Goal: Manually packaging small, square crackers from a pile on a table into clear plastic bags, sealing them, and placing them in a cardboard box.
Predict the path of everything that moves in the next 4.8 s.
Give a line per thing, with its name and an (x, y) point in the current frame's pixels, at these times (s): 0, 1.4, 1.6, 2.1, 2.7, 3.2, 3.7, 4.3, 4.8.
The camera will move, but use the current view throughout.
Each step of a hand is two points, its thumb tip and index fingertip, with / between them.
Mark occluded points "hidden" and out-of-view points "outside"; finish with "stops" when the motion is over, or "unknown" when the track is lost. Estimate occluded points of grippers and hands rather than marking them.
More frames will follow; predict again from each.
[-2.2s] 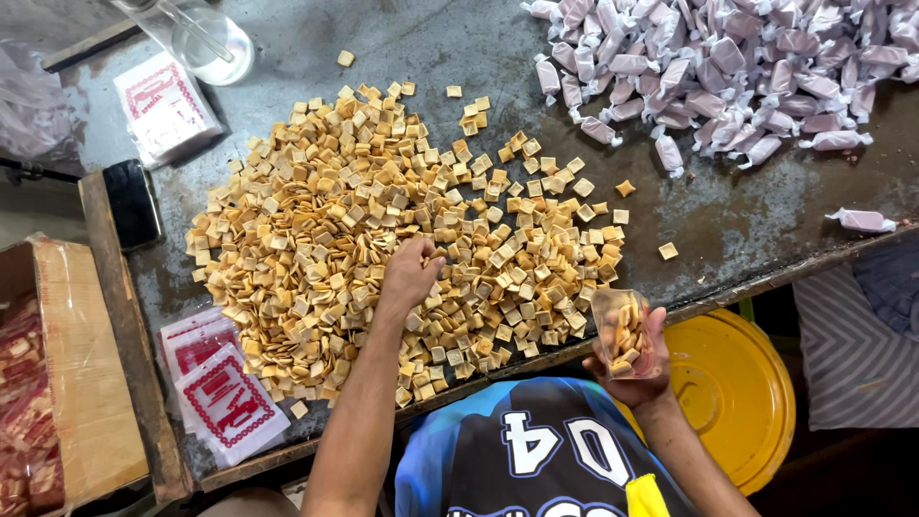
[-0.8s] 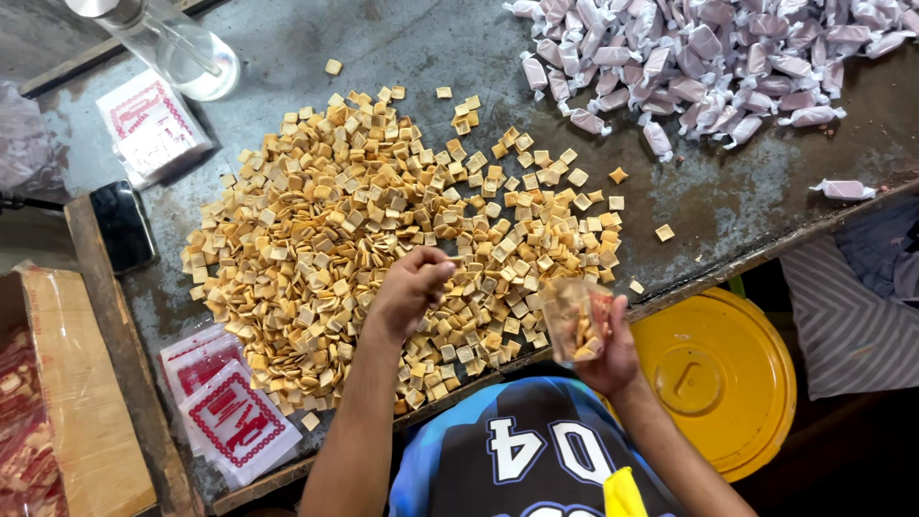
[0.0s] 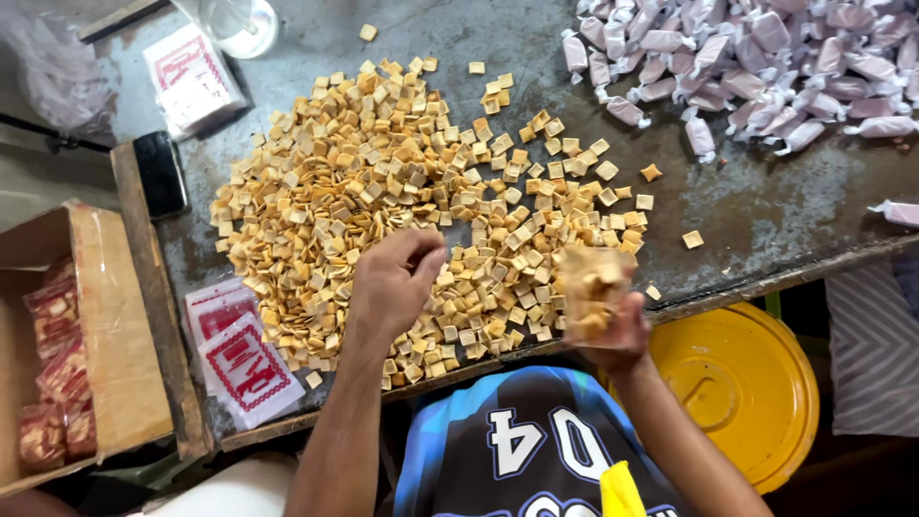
clear plastic bag with red print: (597, 296) (567, 329) (575, 324) (601, 323) (611, 314) (590, 314) (581, 315) (585, 306) (591, 299)
left hand: (443, 257)/(446, 248) (426, 263)/(424, 265) (461, 282)/(460, 273) (444, 267)/(442, 252) (466, 266)/(457, 259) (474, 302)/(465, 293) (423, 293)/(429, 275) (467, 322)/(462, 317) (461, 323)/(454, 312)
right hand: (640, 283)/(615, 251) (606, 328)/(590, 308) (615, 323)/(587, 303) (646, 323)/(609, 305) (655, 313)/(614, 297) (632, 312)/(596, 293) (619, 315)/(587, 301) (628, 301)/(589, 295) (636, 295)/(608, 309)

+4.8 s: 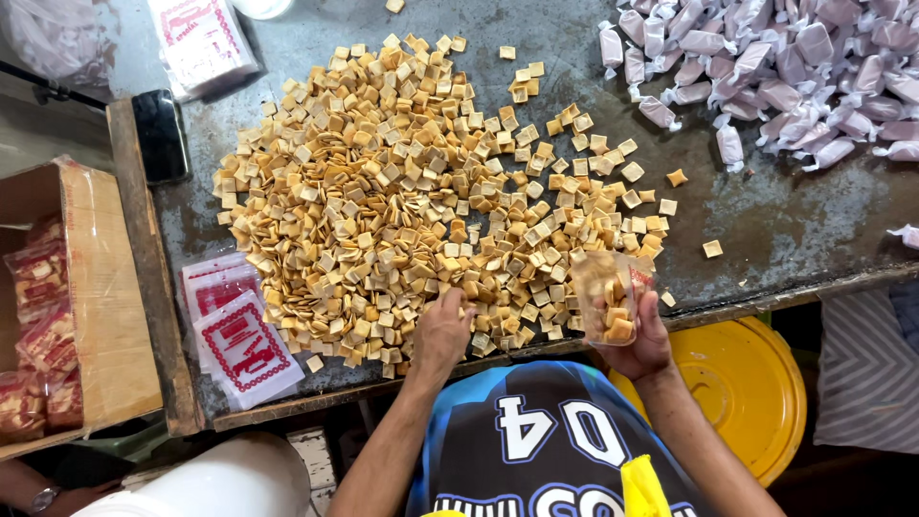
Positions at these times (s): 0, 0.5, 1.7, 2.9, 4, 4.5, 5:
clear plastic bag with red print: (609, 299) (601, 304) (610, 308) (584, 320) (560, 295) (519, 282) (563, 296)
left hand: (472, 313)/(465, 302) (451, 307)/(447, 298) (459, 260)/(453, 251) (434, 239)/(444, 231) (540, 321)/(518, 293) (444, 285)/(450, 245) (449, 324)/(457, 305)
right hand: (654, 297)/(626, 310) (641, 303)/(611, 295) (654, 309)/(620, 296) (626, 318)/(590, 303) (570, 317)/(562, 302) (556, 284)/(534, 266) (606, 311)/(572, 313)

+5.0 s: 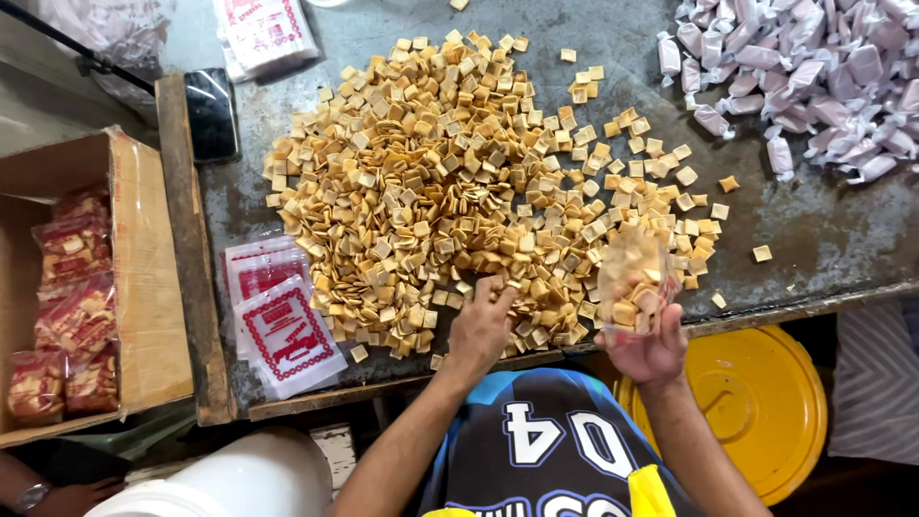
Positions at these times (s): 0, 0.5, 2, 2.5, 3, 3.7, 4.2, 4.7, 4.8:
clear plastic bag with red print: (636, 287) (651, 301) (672, 300) (657, 313) (665, 306) (668, 292) (656, 304) (647, 307) (650, 308)
handful of square crackers: hidden hidden (470, 271) (444, 282) hidden hidden hidden hidden hidden
left hand: (505, 315)/(513, 297) (508, 257)/(502, 251) (465, 255)/(475, 252) (441, 254)/(454, 260) (481, 267)/(481, 262) (469, 273)/(469, 265) (452, 253)/(461, 257) (467, 267)/(469, 267) (464, 269)/(466, 268)
right hand: (681, 303)/(647, 304) (691, 322)/(651, 288) (712, 316)/(671, 286) (697, 333)/(655, 302) (706, 327)/(665, 297) (710, 308)/(670, 281) (696, 324)/(658, 293) (685, 326)/(646, 298) (688, 328)/(649, 299)

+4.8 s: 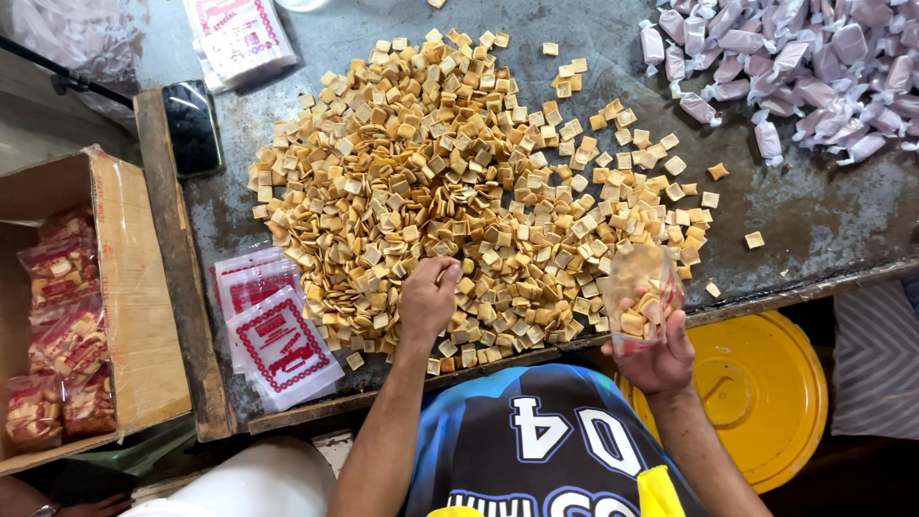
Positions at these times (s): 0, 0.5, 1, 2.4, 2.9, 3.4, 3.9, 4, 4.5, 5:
clear plastic bag with red print: (642, 297) (656, 289) (659, 284) (643, 294) (667, 291) (672, 284) (609, 297) (599, 298) (608, 294) (685, 255)
left hand: (455, 268)/(457, 267) (492, 279)/(489, 272) (481, 311)/(484, 305) (503, 318)/(504, 301) (486, 300)/(479, 290) (477, 298)/(479, 304) (526, 291)/(538, 281) (555, 307)/(558, 300) (606, 273)/(634, 255) (528, 298)/(523, 283)
right hand: (681, 315)/(640, 288) (696, 304)/(654, 279) (701, 296)/(659, 272) (683, 307)/(646, 282) (707, 305)/(666, 279) (713, 294)/(672, 273) (647, 297)/(608, 280) (634, 295)/(593, 279) (630, 288)/(582, 277) (739, 274)/(685, 241)

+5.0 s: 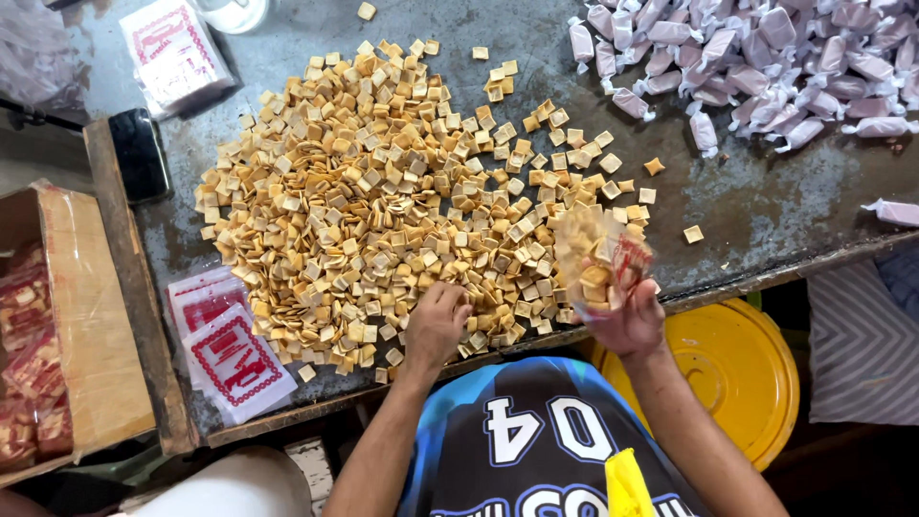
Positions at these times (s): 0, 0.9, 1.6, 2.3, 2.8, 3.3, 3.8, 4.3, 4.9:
clear plastic bag with red print: (600, 261) (606, 280) (600, 309) (627, 312) (650, 304) (646, 308) (624, 314) (622, 319) (652, 314)
handful of square crackers: hidden hidden hidden hidden hidden (456, 305) (464, 308) (472, 310) (484, 298)
left hand: (469, 308)/(465, 292) (417, 291)/(430, 281) (453, 291)/(450, 276) (468, 296)/(469, 286) (471, 305)/(470, 285) (449, 280)/(459, 286) (511, 320)/(503, 313) (474, 293)/(485, 291) (502, 298)/(501, 295)
right hand: (651, 279)/(600, 247) (650, 293)/(603, 272) (639, 325)/(595, 300) (670, 324)/(623, 300) (692, 315)/(647, 293) (688, 319)/(643, 298) (663, 330)/(619, 306) (665, 332)/(619, 310) (691, 326)/(650, 303)

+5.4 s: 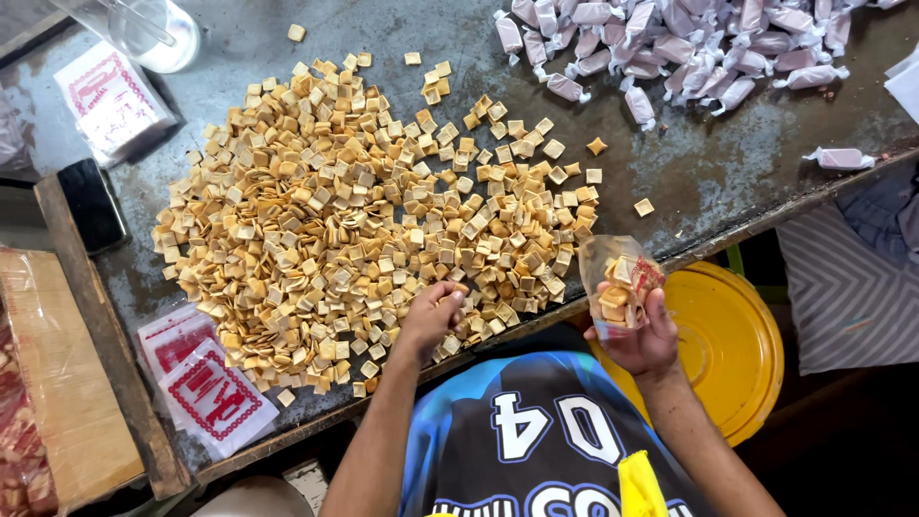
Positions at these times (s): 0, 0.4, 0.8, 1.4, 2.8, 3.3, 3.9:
clear plastic bag with red print: (620, 286) (567, 297) (520, 301) (431, 244) (461, 293) (474, 315) (371, 337)
left hand: (456, 295)/(463, 290) (460, 270)/(465, 261) (495, 334)/(511, 304) (387, 232)/(424, 234) (433, 287)/(442, 299) (442, 313)/(452, 323) (334, 349)/(355, 343)
right hand: (660, 293)/(617, 278) (617, 292)/(564, 282) (550, 299)/(511, 279) (515, 274)/(480, 241) (490, 265)/(502, 249) (493, 306)/(490, 300) (370, 310)/(371, 305)

